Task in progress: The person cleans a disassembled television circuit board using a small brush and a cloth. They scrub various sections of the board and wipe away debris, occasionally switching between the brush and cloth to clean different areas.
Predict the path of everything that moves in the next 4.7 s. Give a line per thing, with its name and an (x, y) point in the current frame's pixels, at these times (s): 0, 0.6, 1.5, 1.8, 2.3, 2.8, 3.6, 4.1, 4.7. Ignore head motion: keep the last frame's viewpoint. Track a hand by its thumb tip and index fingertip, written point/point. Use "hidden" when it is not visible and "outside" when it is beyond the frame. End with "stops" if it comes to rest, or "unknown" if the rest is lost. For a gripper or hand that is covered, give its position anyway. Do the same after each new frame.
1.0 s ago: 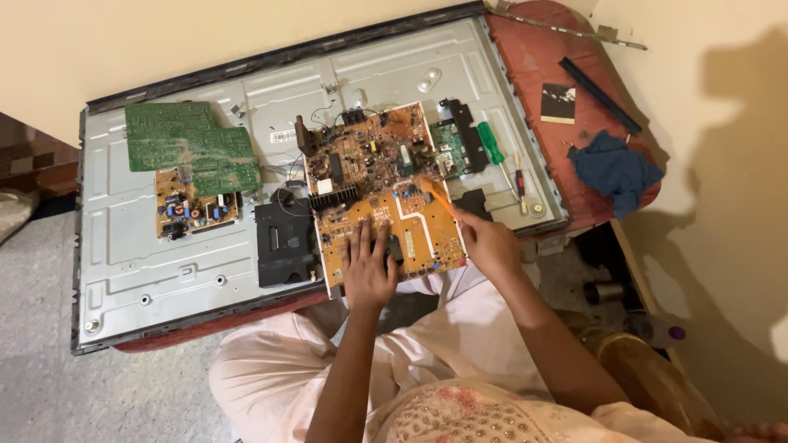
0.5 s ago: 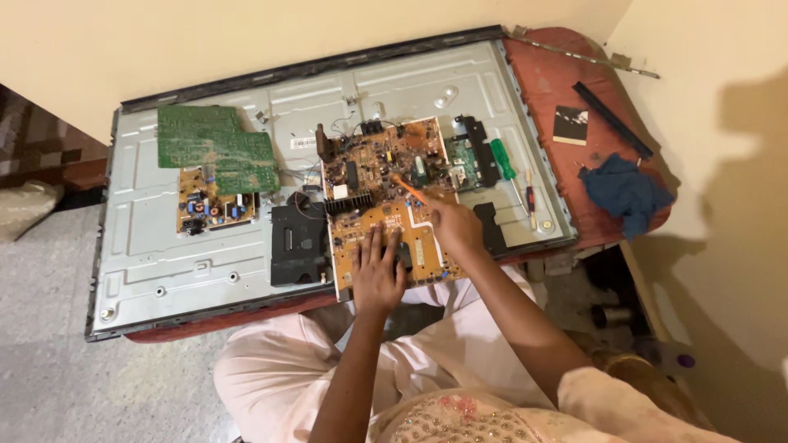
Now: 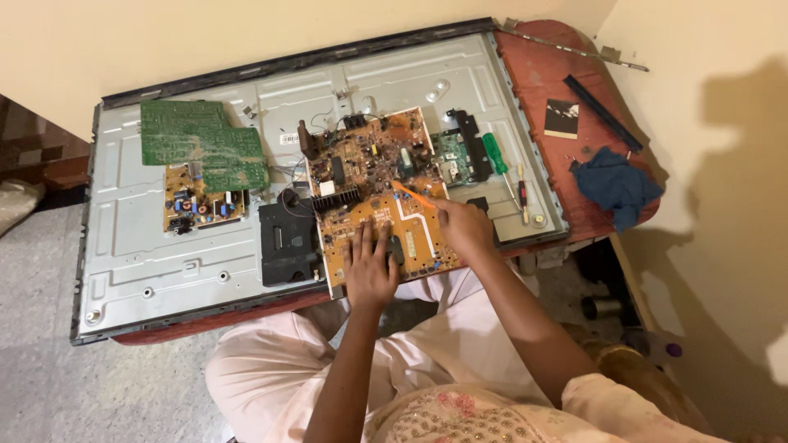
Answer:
orange toothbrush: (417, 197) (420, 174) (375, 195) (371, 193) (361, 187) (309, 147) (313, 175) (307, 175) (288, 197)
left hand: (391, 258)/(384, 222) (395, 258)/(388, 223) (390, 235)/(378, 215) (383, 216)/(374, 208) (382, 218)/(388, 223) (314, 186)/(303, 182) (300, 192)/(295, 186) (288, 191)/(290, 195) (280, 201)/(279, 203)
right hand: (438, 210)/(428, 198) (446, 205)/(439, 183) (387, 212)/(383, 195) (384, 216)/(379, 197) (410, 248)/(410, 230) (412, 245)/(407, 225) (413, 246)/(404, 227) (415, 249)/(407, 230) (397, 252)/(389, 235)

